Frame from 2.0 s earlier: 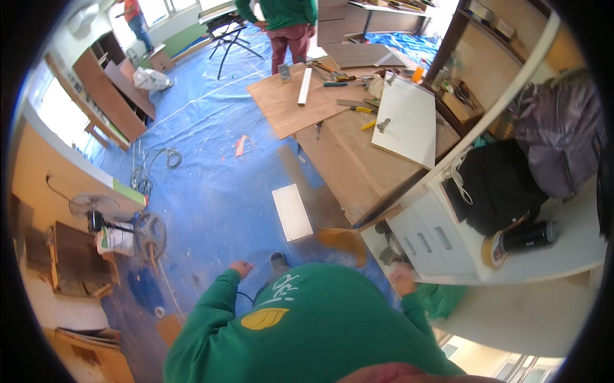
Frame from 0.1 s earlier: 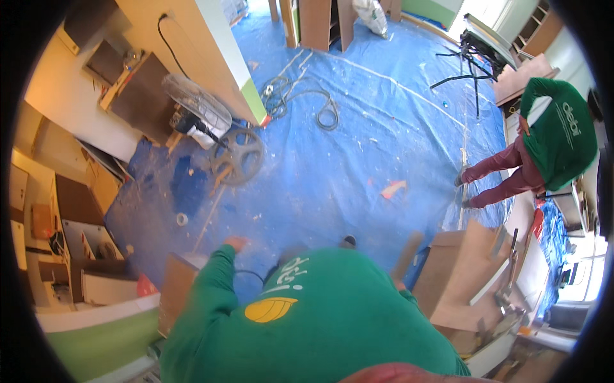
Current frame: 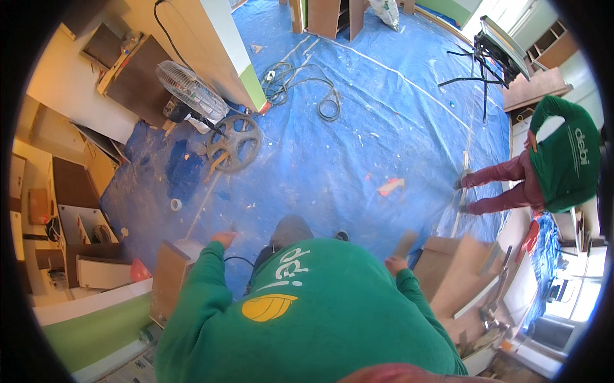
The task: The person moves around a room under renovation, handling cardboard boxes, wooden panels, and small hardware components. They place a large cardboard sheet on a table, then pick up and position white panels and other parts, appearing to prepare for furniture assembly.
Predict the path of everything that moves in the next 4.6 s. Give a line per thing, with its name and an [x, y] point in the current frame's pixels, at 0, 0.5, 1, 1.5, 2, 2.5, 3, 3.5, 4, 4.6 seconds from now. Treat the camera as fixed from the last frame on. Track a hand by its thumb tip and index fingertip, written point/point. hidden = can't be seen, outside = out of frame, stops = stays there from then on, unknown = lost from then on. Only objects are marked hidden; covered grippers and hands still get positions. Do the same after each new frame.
left hand: [236, 234]/[232, 238] [249, 186]/[249, 187] [250, 96]/[247, 102] [264, 67]/[263, 75] [243, 25]/[244, 29] [230, 29]/[232, 31] [214, 8]/[214, 10] outside/[213, 1] outside outside
right hand: [382, 260]/[383, 261] [391, 184]/[392, 188] [390, 140]/[392, 144] [355, 34]/[355, 36] [333, 30]/[338, 34] outside outside outside outside outside

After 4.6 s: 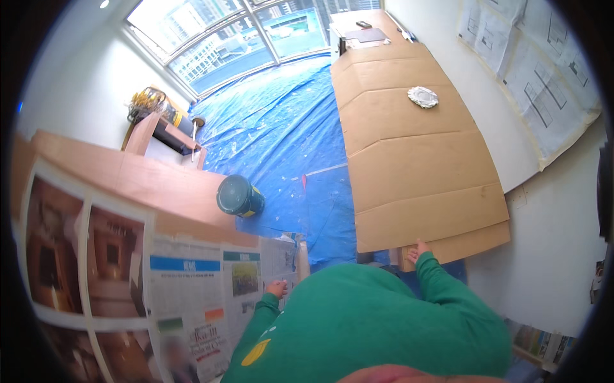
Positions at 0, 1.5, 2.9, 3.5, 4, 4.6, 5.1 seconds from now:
large Daikin cardboard sheet: [413, 139] [401, 82] [364, 56] [354, 49] [348, 35] [349, 30] [337, 13]
left hand: [286, 281]/[285, 284] [318, 173]/[310, 157] [330, 109]/[329, 119] [329, 96]/[328, 103] [329, 88]/[324, 91] [323, 45]/[322, 44] outside
right hand: [418, 239]/[415, 245] [419, 147]/[410, 154] [394, 147]/[398, 154] [402, 131]/[399, 146] [375, 57]/[376, 48] [378, 23]/[369, 19] outside

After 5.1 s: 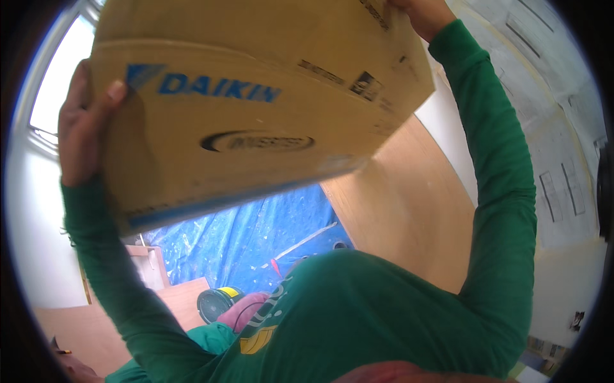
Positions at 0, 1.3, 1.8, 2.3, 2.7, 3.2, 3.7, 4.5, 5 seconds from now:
large Daikin cardboard sheet: [259, 86] [289, 71] [204, 87] [173, 97] [168, 125] [152, 136] [136, 148] [135, 148] [131, 155]
left hand: [119, 80]/[113, 56] [135, 175]/[123, 160] [53, 180]/[50, 166] [85, 188]/[80, 181] [123, 220]/[119, 218] [111, 221]/[108, 221] [97, 210]/[95, 211] [86, 177]/[85, 175] [87, 174]/[86, 172]
right hand: [387, 0]/outside [419, 65]/[431, 44] unknown

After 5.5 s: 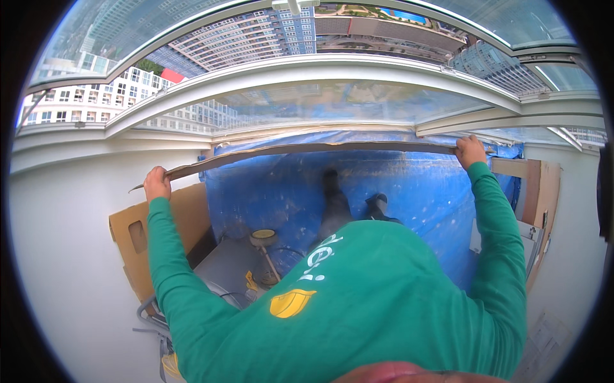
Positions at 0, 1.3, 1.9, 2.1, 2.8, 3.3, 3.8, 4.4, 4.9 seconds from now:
large Daikin cardboard sheet: [317, 147] [552, 240] stops
white hinged cabinet panel: hidden [515, 224] [515, 224] [515, 224] [515, 224] [515, 224] [515, 224] [515, 224] [510, 243]
left hand: [167, 177]/[164, 172] [317, 178]/[314, 170] [394, 205]/[385, 199] [422, 235]/[417, 224] [505, 196]/[497, 192] [489, 191]/[482, 193] [515, 234]/[512, 230] [529, 254]/[534, 248] [531, 254]/[537, 250]
right hand: [456, 150]/[460, 146] [414, 269]/[415, 268] [406, 301]/[402, 305] [394, 301]/[393, 299] [460, 288]/[456, 289] [518, 266]/[518, 266] [523, 265]/[531, 262] [520, 267]/[524, 264] [515, 269]/[517, 267]

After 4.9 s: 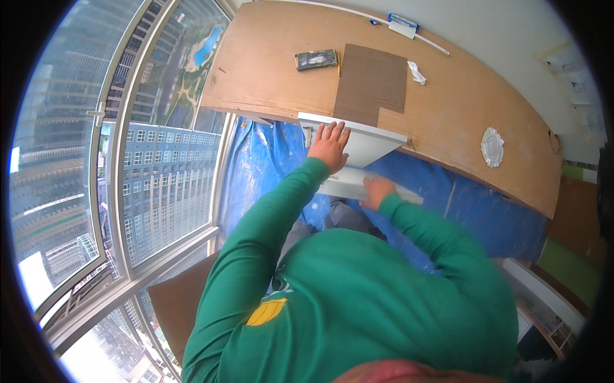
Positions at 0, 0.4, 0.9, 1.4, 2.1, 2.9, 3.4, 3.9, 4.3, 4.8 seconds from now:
white hinged cabinet panel: [357, 142] [356, 150] [356, 164] [306, 162] [262, 272] [314, 315] [285, 308] [274, 302] [277, 305] [281, 305]
white hinged cabinet panel: [353, 190] [347, 217] [345, 212] [347, 197] [352, 171] [354, 168] [343, 170] [341, 166] [342, 160] [342, 161]
white and brown cabinet panel: [369, 180] [357, 191] [356, 190] [349, 182] [362, 150] [363, 125] [353, 129] [368, 131] [374, 115] [377, 114]
left hand: [346, 153]/[347, 129] [336, 138]/[338, 133] [334, 168]/[334, 163] [272, 196]/[267, 192] [263, 305]/[261, 308] [312, 346]/[312, 351] [296, 340]/[295, 349] [282, 337]/[281, 346] [285, 339]/[284, 347] [292, 341]/[290, 349]
right hand: [365, 201]/[369, 186] [363, 222]/[363, 212] [364, 221]/[363, 209] [365, 214]/[364, 201] [370, 182]/[367, 169] [363, 173]/[358, 159] [362, 172]/[339, 151] [355, 167]/[343, 145] [358, 150]/[346, 125] [370, 169]/[368, 145]

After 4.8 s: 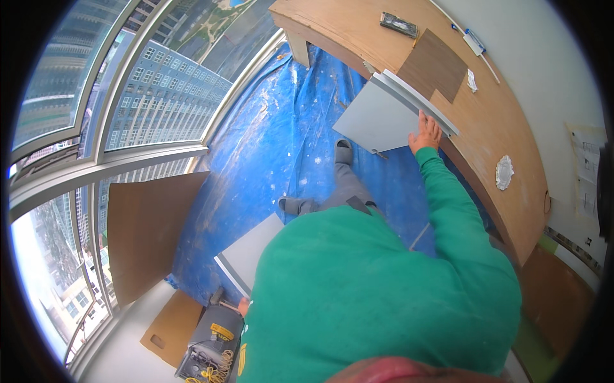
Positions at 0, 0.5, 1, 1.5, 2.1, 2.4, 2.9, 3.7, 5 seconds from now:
white hinged cabinet panel: [248, 252] [246, 249] [245, 247] [257, 260] [234, 287] [214, 299] [171, 302] [147, 289] [136, 269]
white hinged cabinet panel: [374, 123] [376, 119] [372, 126] [362, 147] [289, 150] [240, 175] [177, 210] [159, 245] [137, 251]
left hand: [252, 294]/[247, 303] [250, 290]/[245, 300] [250, 287]/[246, 298] [258, 290]/[256, 298] [247, 302]/[248, 304] [220, 314]/[220, 317] [177, 319]/[179, 321] [148, 295]/[147, 295] [133, 273]/[126, 270]
right hand: [413, 133]/[423, 110] [411, 127]/[423, 112] [403, 125]/[413, 117] [385, 151]/[387, 142] [313, 149]/[319, 138] [257, 167]/[262, 154] [187, 206]/[189, 195] [157, 252]/[158, 243] [135, 247]/[136, 241]

